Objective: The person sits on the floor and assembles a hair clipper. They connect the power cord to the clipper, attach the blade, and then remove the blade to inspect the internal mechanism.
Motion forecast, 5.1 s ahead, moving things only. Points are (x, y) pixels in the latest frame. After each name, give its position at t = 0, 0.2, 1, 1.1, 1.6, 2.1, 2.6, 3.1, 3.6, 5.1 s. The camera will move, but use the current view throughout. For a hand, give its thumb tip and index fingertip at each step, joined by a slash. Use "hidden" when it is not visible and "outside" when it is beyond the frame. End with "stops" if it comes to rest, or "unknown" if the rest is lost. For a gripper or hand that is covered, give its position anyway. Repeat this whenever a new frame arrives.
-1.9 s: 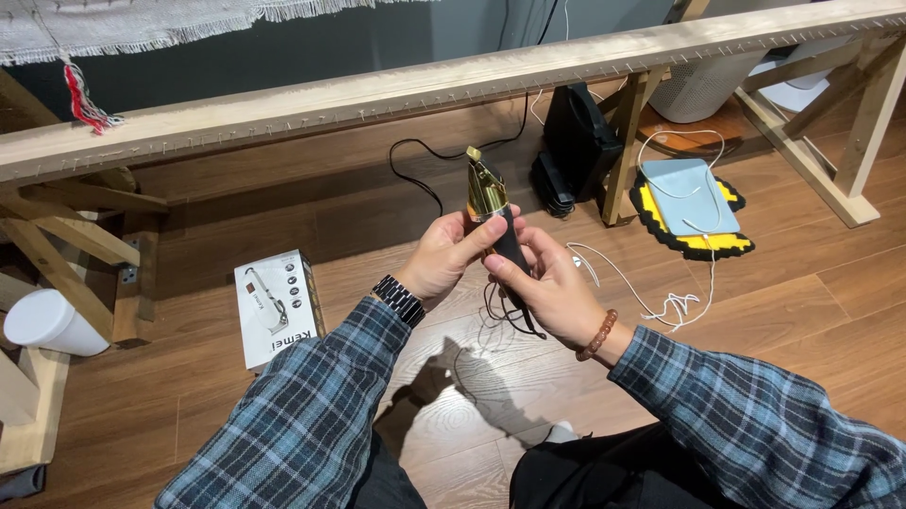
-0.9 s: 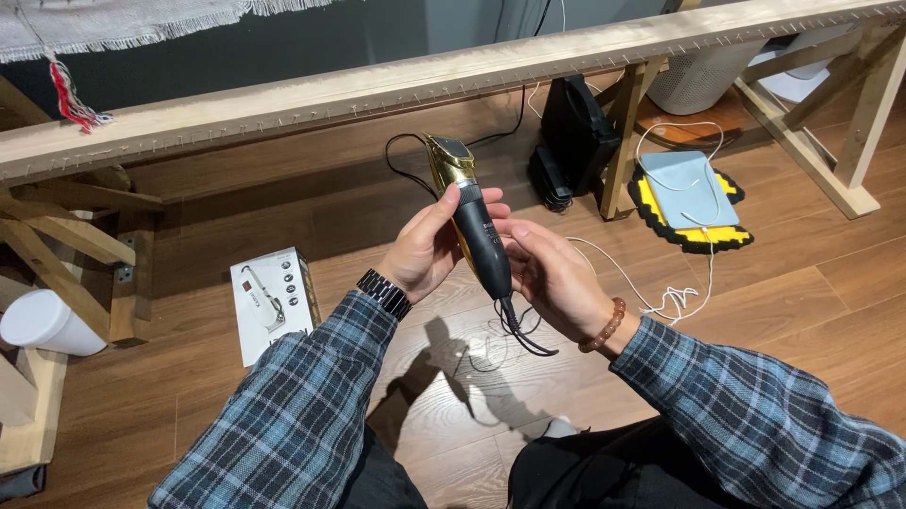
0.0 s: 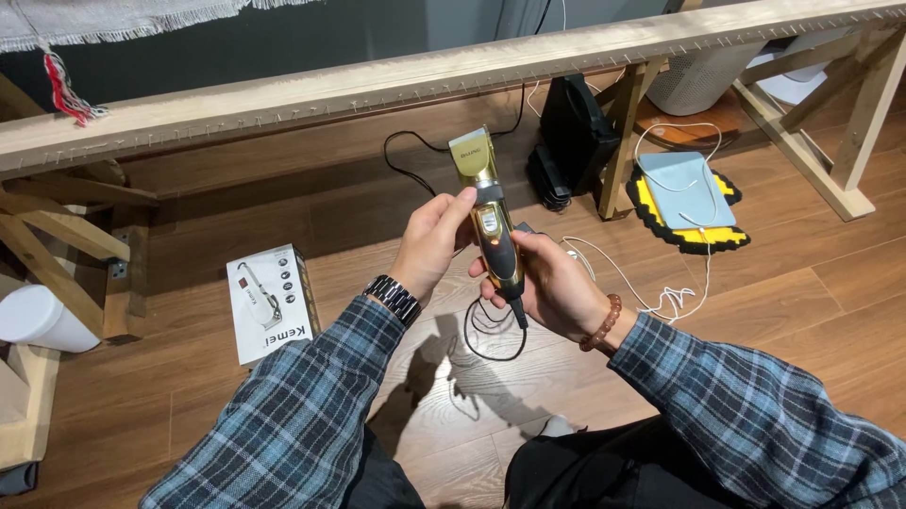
gold and black hair clipper: (491, 216) (499, 213) (503, 214) (503, 214) (512, 217) (555, 183) (563, 182) (560, 185) (571, 182) (528, 219)
black power cord: (493, 336) (490, 326) (511, 341) (511, 341) (502, 335) (519, 317) (529, 294) (504, 280) (533, 270) (494, 290)
left hand: (477, 191)/(478, 219) (491, 198)/(488, 213) (499, 208)/(483, 223) (500, 207)/(482, 223) (510, 212)/(496, 214) (547, 291)/(546, 294) (545, 285)/(546, 285) (552, 272)/(557, 306) (542, 264)/(549, 297) (498, 230)/(500, 238)
right hand: (521, 226)/(484, 247) (531, 224)/(494, 244) (520, 228)/(507, 256) (521, 230)/(508, 258) (528, 210)/(499, 254) (594, 177)/(532, 197) (584, 180)/(538, 196) (575, 182)/(542, 189) (596, 182)/(551, 188) (542, 224)/(523, 234)

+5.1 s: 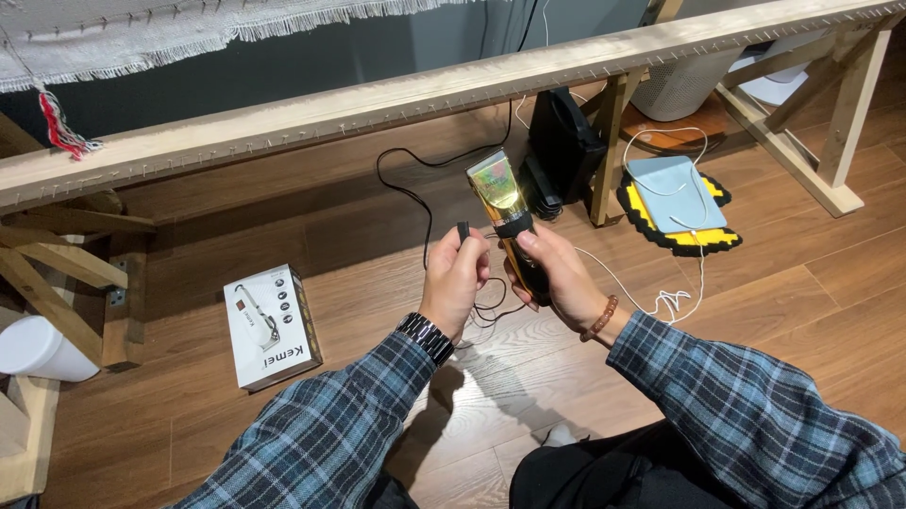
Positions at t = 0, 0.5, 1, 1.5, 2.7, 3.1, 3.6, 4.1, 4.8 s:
gold and black hair clipper: (514, 229) (507, 234) (504, 237) (503, 238) (504, 238) (505, 239) (523, 233) (544, 216) (545, 211)
left hand: (486, 241)/(489, 248) (492, 236)/(493, 250) (487, 234)/(490, 251) (484, 236)/(489, 250) (489, 239)/(493, 251) (490, 239)/(493, 252) (477, 241)/(497, 249) (497, 249)/(514, 239) (516, 253)/(520, 245)
right hand: (528, 233)/(510, 243) (516, 244)/(504, 256) (512, 244)/(500, 262) (510, 250)/(500, 266) (513, 245)/(504, 264) (512, 244)/(507, 267) (540, 209)/(508, 247) (569, 195)/(532, 238) (567, 195)/(528, 235)

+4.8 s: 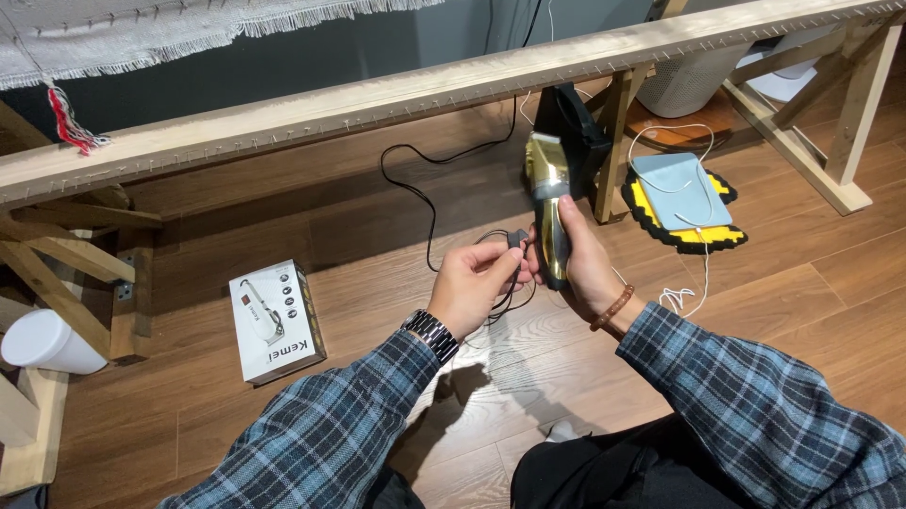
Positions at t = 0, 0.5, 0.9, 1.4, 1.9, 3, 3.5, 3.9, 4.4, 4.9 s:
gold and black hair clipper: (549, 209) (556, 205) (538, 216) (533, 215) (563, 202) (570, 191) (568, 185) (526, 215) (503, 233) (505, 237)
black power cord: (504, 297) (518, 306) (502, 294) (497, 296) (515, 301) (508, 306) (512, 311) (511, 307) (515, 333) (509, 330)
left hand: (519, 251)/(523, 243) (531, 283)/(535, 275) (509, 249)/(513, 243) (508, 248)/(510, 240) (533, 282)/(536, 274) (530, 273)/(532, 274) (538, 281)/(539, 281) (511, 266)/(498, 235) (500, 234)/(493, 216) (510, 239)/(500, 219)
right hand: (571, 193)/(532, 233) (558, 207)/(541, 241) (534, 224)/(533, 258) (535, 225)/(525, 248) (563, 191)/(539, 228) (541, 202)/(538, 224) (538, 205)/(540, 219) (512, 260)/(515, 228) (514, 249)/(492, 257) (516, 250)/(493, 254)

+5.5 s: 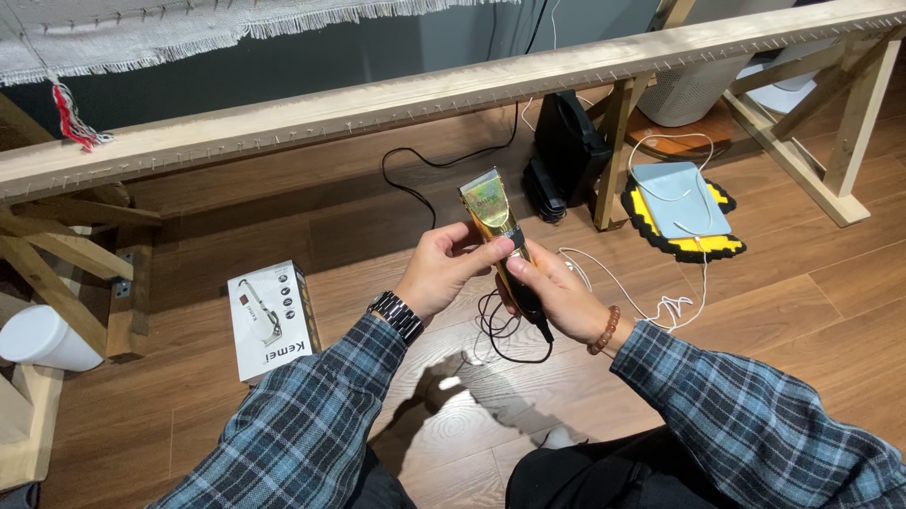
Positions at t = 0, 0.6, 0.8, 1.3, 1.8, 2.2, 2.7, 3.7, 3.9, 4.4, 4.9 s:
right hand: (514, 261)/(494, 264) (514, 262)/(495, 263) (513, 261)/(495, 264) (501, 277)/(493, 276) (491, 285)/(495, 268) (490, 287)/(495, 276) (508, 260)/(496, 269) (514, 259)/(493, 260) (524, 248)/(495, 257) (516, 256)/(493, 263) (516, 251)/(499, 268)

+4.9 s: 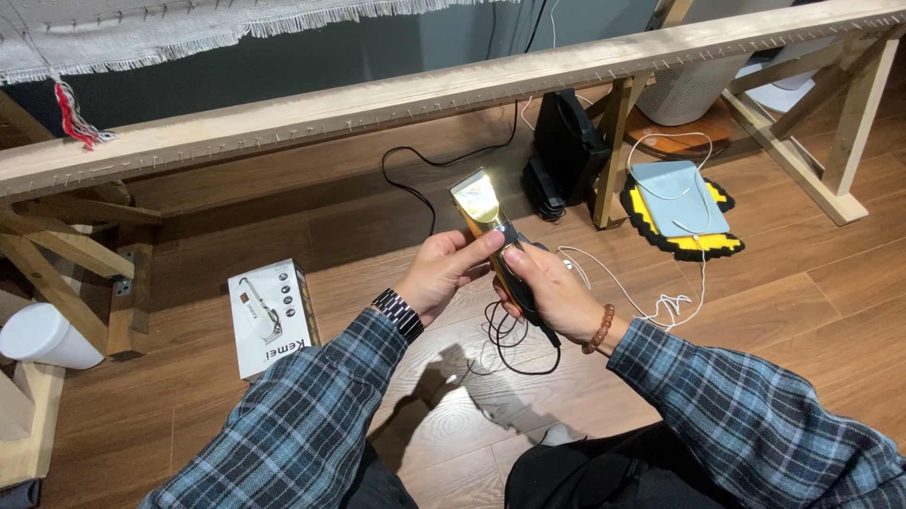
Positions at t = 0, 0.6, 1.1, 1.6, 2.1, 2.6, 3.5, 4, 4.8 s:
gold and black hair clipper: (500, 245) (507, 248) (518, 248) (515, 246) (509, 243) stops
black power cord: (515, 348) (518, 358) (521, 368) (517, 363) (509, 353) (506, 337) (508, 342) (509, 342) (507, 321)
left hand: (500, 237)/(501, 238) (505, 239)/(504, 240) (510, 241)/(508, 246) stops
right hand: (514, 249)/(498, 266) (520, 245)/(505, 275) (542, 233)/(508, 265) (539, 233)/(504, 265) (521, 247)/(501, 268) (505, 259)/(497, 264) (492, 278)/(498, 271) (493, 279)/(498, 272) (496, 267)/(503, 248)

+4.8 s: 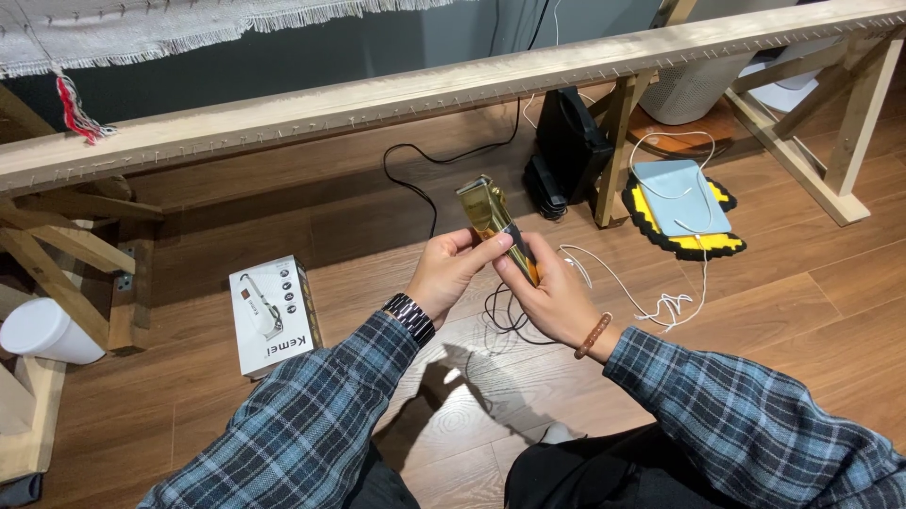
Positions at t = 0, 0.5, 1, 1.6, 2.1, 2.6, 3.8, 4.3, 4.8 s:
gold and black hair clipper: (504, 238) (500, 245) (498, 245) (482, 260) (475, 281) (481, 272) (495, 260) (496, 259) (505, 267)
black power cord: (507, 318) (515, 317) (515, 315) (515, 339) (481, 342) stops
left hand: (512, 240)/(504, 232) (511, 248)/(506, 236) (522, 265)/(517, 217) (492, 256)/(508, 223) (497, 273)/(508, 262) (504, 274)/(484, 261) (520, 269)/(492, 247) (536, 269)/(508, 247) (533, 292)/(514, 293)
right hand: (496, 263)/(503, 245) (499, 277)/(513, 238) (495, 271)/(512, 222) (506, 258)/(512, 227) (514, 255)/(514, 230) (520, 253)/(519, 235) (516, 251)/(515, 224) (530, 239)/(529, 219) (518, 251)/(516, 236)

